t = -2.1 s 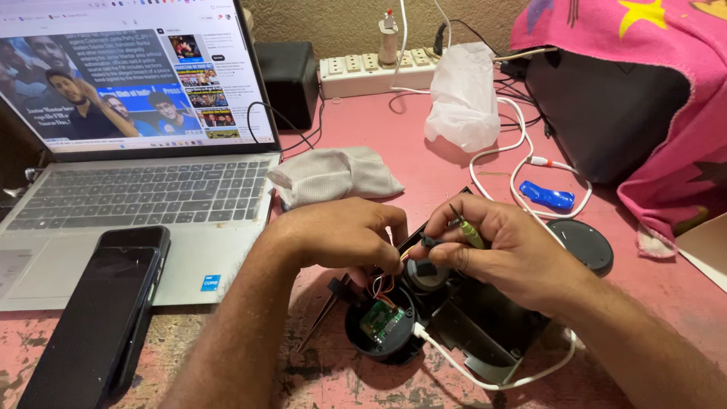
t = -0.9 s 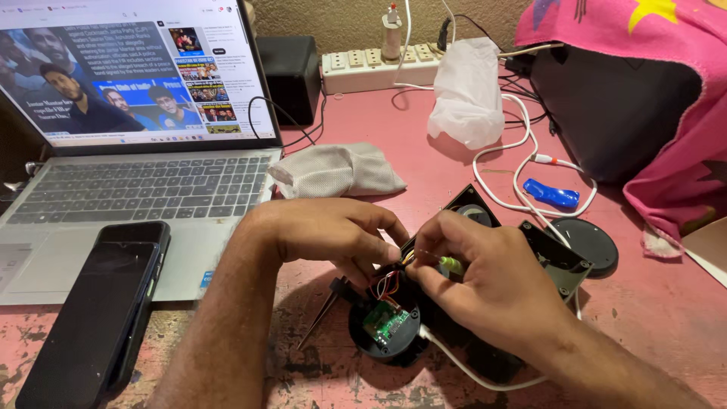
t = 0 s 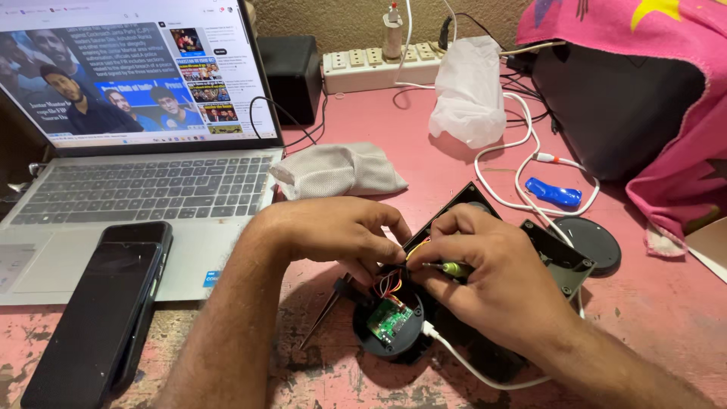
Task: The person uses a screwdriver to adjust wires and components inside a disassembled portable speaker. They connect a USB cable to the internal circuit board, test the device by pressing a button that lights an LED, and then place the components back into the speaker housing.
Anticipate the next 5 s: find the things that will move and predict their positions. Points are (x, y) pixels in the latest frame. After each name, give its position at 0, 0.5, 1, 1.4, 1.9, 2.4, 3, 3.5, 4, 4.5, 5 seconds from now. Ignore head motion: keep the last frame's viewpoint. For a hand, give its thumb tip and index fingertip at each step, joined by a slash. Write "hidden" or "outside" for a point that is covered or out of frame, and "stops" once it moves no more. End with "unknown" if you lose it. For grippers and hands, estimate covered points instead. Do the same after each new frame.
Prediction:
green screwdriver: (453, 269) (458, 305) (460, 281) (451, 288) (451, 269) (430, 278) (464, 266) (466, 253) (462, 257) (470, 253) (452, 262)
left hand: (397, 256)/(405, 252) (398, 258)/(404, 250) (390, 270)/(403, 250) (392, 264)/(405, 250) (394, 270)/(404, 250) (397, 265)/(404, 250) (393, 252)/(414, 248) (390, 259)/(413, 249) (396, 262)/(415, 248) (405, 262)/(406, 251) (398, 253)/(411, 238)
right hand: (419, 279)/(413, 260) (448, 302)/(408, 281) (428, 286)/(413, 269) (430, 294)/(409, 269) (416, 280)/(413, 258) (406, 285)/(419, 263) (432, 275)/(417, 255) (424, 268)/(427, 261) (409, 274)/(409, 255) (434, 257)/(423, 248) (411, 279)/(422, 262)

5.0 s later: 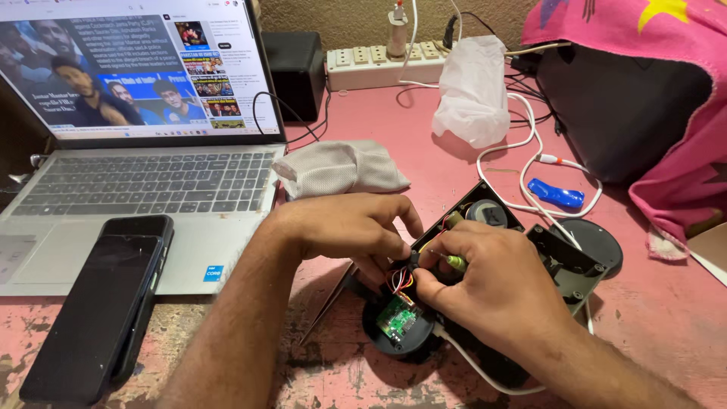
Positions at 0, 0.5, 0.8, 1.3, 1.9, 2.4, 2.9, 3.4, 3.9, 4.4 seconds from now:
green screwdriver: (456, 262) (484, 247) (470, 262) (478, 253) (492, 244) (468, 262) (488, 246) (473, 250) (473, 270) (473, 263)
left hand: (402, 252)/(414, 237) (410, 263)/(405, 240) (411, 263)/(411, 240) (411, 253)/(415, 243) (411, 263)/(413, 238) (393, 270)/(416, 242) (394, 269)/(415, 245) (410, 266)/(414, 246) (408, 263)/(414, 247) (405, 261)/(418, 247)
right hand: (415, 279)/(426, 262) (447, 255)/(444, 238) (431, 277)/(429, 256) (430, 264)/(428, 248) (444, 253)/(440, 239) (432, 266)/(422, 246) (437, 265)/(444, 256) (428, 267)/(433, 253) (440, 276)/(424, 262) (431, 270)/(432, 255)

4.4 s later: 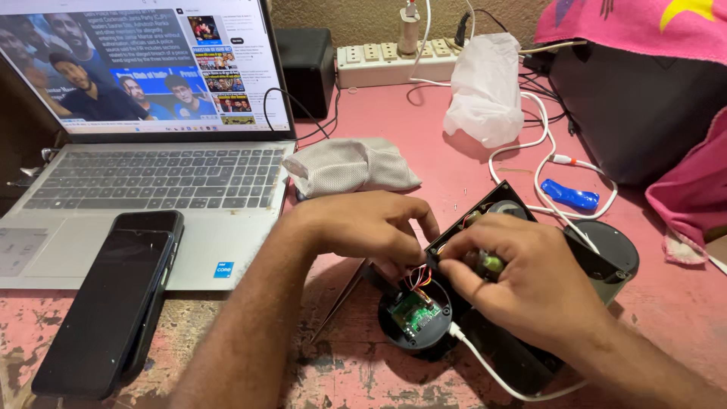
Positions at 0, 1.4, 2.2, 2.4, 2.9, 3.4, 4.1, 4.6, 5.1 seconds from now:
green screwdriver: (492, 264) (491, 257) (489, 262) (495, 259) (503, 246) (488, 268) (484, 258) (477, 253) (475, 240)
right hand: (448, 270)/(449, 255) (449, 274)/(443, 252) (457, 270)/(448, 251) (460, 258)/(452, 248) (467, 243)/(467, 235) (455, 273)/(443, 259) (445, 265)/(444, 239) (450, 259)/(445, 240) (446, 255)/(445, 236)

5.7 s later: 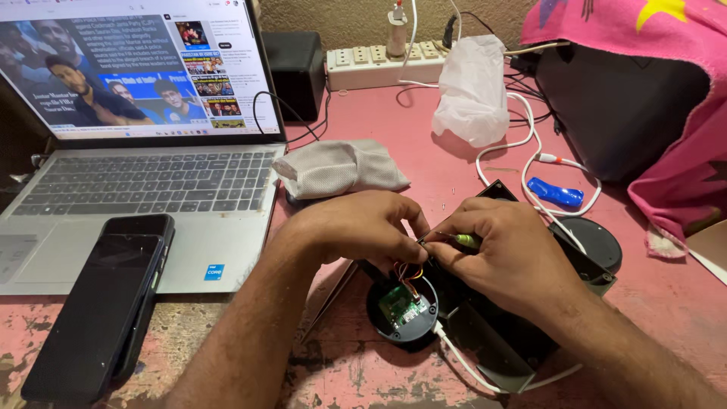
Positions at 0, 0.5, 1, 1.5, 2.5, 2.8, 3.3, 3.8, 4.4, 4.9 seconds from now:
green screwdriver: (466, 240) (466, 242) (467, 240) (457, 235) (471, 239) (470, 239) (469, 237) (471, 236) (485, 296) (486, 297)
right hand: (429, 251)/(435, 234) (438, 252)/(433, 235) (432, 254)/(430, 236) (431, 259)/(433, 241) (435, 259)/(435, 244) (436, 261)/(430, 243) (435, 259)/(429, 242) (435, 258)/(433, 240) (460, 302)/(434, 265) (457, 297)/(439, 265)

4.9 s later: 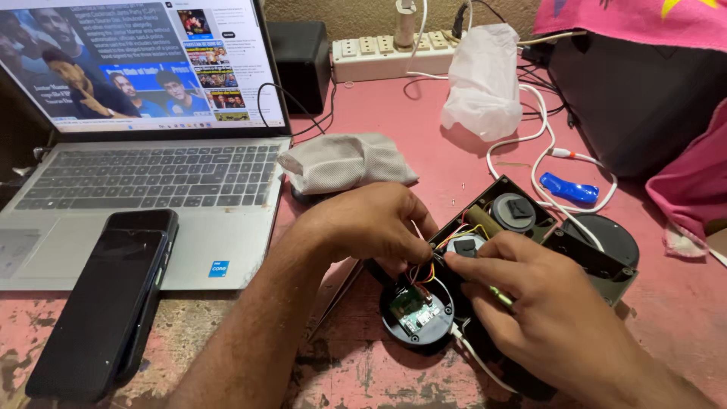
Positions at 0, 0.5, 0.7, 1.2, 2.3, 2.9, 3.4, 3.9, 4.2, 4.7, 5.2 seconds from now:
green screwdriver: (500, 295) (500, 296) (500, 297) (501, 297) hidden (500, 296) hidden hidden hidden (521, 271) (603, 206)
left hand: (426, 258)/(435, 251) (424, 259)/(436, 249) (424, 261)/(436, 249) (423, 262)/(437, 251) (425, 261)/(435, 252) (423, 263)/(431, 251) (425, 262)/(435, 251) (423, 260)/(432, 247) (427, 263)/(441, 251) (427, 259)/(433, 252) (436, 239)/(431, 247)
right hand: (469, 295)/(450, 262) (467, 289)/(446, 262) (473, 291)/(448, 263) (467, 294)/(449, 267) (472, 292)/(448, 260) (469, 292)/(450, 264) (465, 287)/(445, 259) (465, 287)/(438, 257) (462, 283)/(446, 262) (492, 268)/(467, 238) (606, 205)/(591, 185)

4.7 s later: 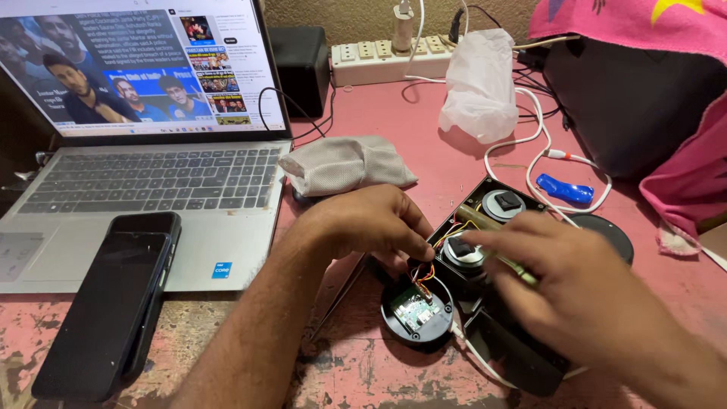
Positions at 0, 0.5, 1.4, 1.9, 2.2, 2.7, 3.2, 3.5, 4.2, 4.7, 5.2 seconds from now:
green screwdriver: (517, 268) (596, 205) (623, 239) (630, 225) (625, 229) (603, 218) (543, 290) (531, 280) (557, 278) (512, 292) (547, 283)
round black circuit board housing: (417, 309) (418, 313) (420, 309) (422, 311) (421, 309) (415, 306) (419, 307) (422, 307) (423, 306) (424, 304) (415, 294)
speaker half with two drivers: (483, 227) (485, 232) (490, 227) (487, 228) (487, 228) (487, 228) (480, 231) (478, 229) (477, 231) (478, 229) (468, 225)
left hand: (426, 258)/(431, 251) (435, 238)/(430, 246) (447, 241)/(441, 240) (434, 245)/(409, 234) (426, 375)/(426, 243) (429, 349)/(399, 238) (433, 347)/(394, 255) (437, 340)/(402, 264) (428, 333)/(404, 267) (422, 328)/(405, 268) (426, 330)/(390, 238)
right hand: (489, 266)/(464, 236) (599, 204)/(584, 185) (590, 248)/(601, 223) (596, 223)/(617, 198) (587, 220)/(602, 204) (608, 227)/(588, 189) (551, 294)/(539, 230) (544, 298)/(549, 240) (572, 269)/(595, 236) (518, 290)/(552, 271) (562, 277)/(602, 252)

